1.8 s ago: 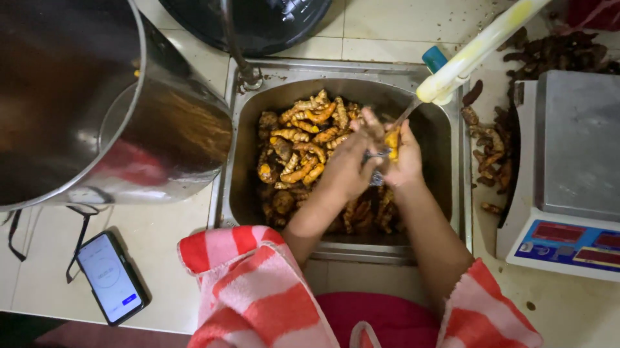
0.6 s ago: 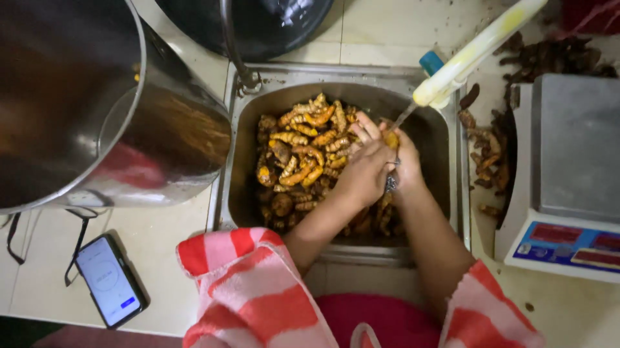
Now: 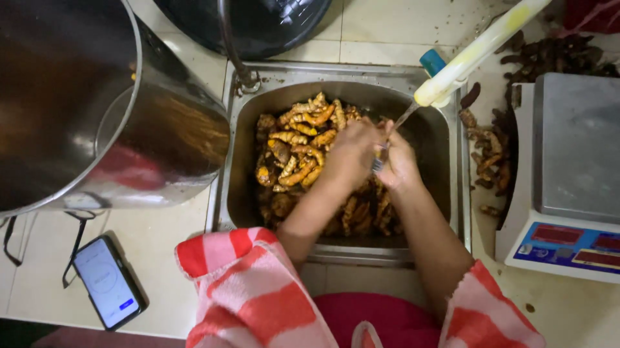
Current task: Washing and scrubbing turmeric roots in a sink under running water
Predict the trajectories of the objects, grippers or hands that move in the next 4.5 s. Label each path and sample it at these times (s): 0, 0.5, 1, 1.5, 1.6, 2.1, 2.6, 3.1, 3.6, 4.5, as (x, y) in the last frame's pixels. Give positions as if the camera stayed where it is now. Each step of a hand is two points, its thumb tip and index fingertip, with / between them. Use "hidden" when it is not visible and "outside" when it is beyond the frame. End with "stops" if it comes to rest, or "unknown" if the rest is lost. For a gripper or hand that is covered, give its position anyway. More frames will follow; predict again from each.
steel wool scrubber: (378, 161) (379, 166) (378, 161) (377, 158) (369, 153) (389, 168) (381, 164) (370, 173) (396, 164) (384, 154)
slender orange turmeric root: (391, 137) (391, 137) (390, 138) (388, 135) (387, 138) (399, 135) (386, 162) (392, 153) (390, 155) (386, 157)
left hand: (377, 144)/(378, 142) (383, 149)/(386, 147) (378, 142)/(382, 140) (377, 144)/(380, 142) (371, 141)/(369, 140) (391, 149)/(389, 146) (384, 147)/(386, 142) (373, 162)/(372, 158) (395, 156)/(393, 150) (385, 145)/(384, 137)
right hand: (386, 118)/(377, 124) (397, 116)/(387, 117) (402, 115)/(393, 113) (399, 112)/(393, 113) (403, 114)/(394, 115) (401, 119)/(388, 113) (384, 134)/(369, 124) (397, 131)/(375, 125) (399, 123)/(377, 117) (387, 132)/(376, 117)

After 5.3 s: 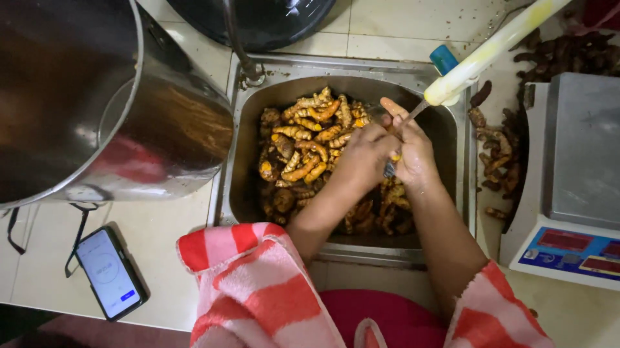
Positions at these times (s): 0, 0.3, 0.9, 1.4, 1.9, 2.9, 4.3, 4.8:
steel wool scrubber: (389, 167) (388, 164) (384, 152) (377, 142) (385, 146) (274, 224) (365, 131) (383, 153)
left hand: (395, 150)/(396, 149) (392, 150)/(396, 151) (387, 139)/(390, 136) (378, 125)/(377, 123) (386, 138)/(387, 126) (279, 206)/(277, 198) (363, 124)/(361, 119) (378, 144)/(383, 138)
right hand: (391, 116)/(383, 101) (395, 115)/(388, 99) (403, 109)/(395, 97) (399, 122)/(391, 110) (398, 118)/(384, 104) (404, 130)/(386, 139) (408, 126)/(387, 130) (382, 150)/(380, 140)

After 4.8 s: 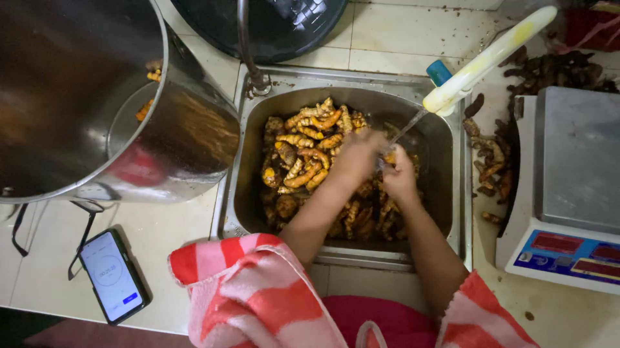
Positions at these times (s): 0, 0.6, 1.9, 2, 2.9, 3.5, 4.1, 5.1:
steel wool scrubber: (383, 159) (384, 155) (380, 156) (390, 170) (395, 157) (380, 147) (371, 152) (346, 157)
slender orange turmeric root: (389, 159) hidden (387, 162) hidden hidden (389, 166) (391, 162) (91, 128)
left hand: (378, 151)/(382, 145) (380, 157)/(385, 147) (374, 154)/(380, 149) (376, 157)/(384, 152) (388, 158)/(392, 153) (386, 166)/(392, 150) (367, 151)/(374, 141) (108, 137)/(71, 101)
right hand: (381, 157)/(379, 147) (377, 160)/(380, 149) (370, 168)/(375, 157) (373, 169)/(379, 159) (385, 151)/(387, 148) (395, 144)/(385, 148) (397, 144)/(392, 152) (355, 193)/(362, 164)

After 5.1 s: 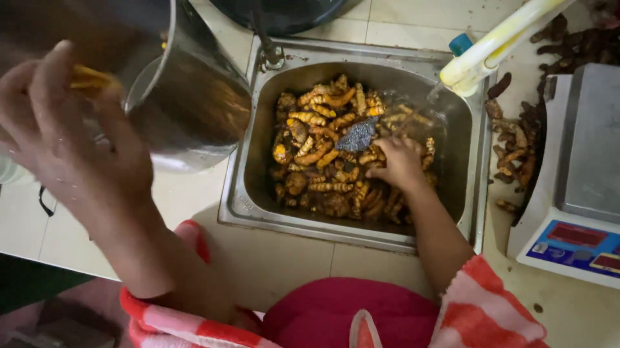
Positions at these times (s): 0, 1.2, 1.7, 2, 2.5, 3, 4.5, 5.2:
steel wool scrubber: (356, 136) (402, 130) (390, 120) (403, 133) (398, 137) (405, 134) (396, 113) (401, 133)
left hand: (107, 91)/(68, 48) (401, 128)/(390, 118) (390, 126)/(382, 113) (400, 149)/(395, 120) (393, 143)/(391, 126) (406, 142)/(401, 125) (402, 115)/(388, 108) (406, 130)/(391, 119)
right hand: (363, 173)/(373, 145) (407, 123)/(392, 128) (408, 125)/(404, 125) (406, 118)/(389, 122) (398, 124)/(394, 130) (417, 122)/(396, 128) (410, 133)/(400, 133) (409, 127)/(384, 145)

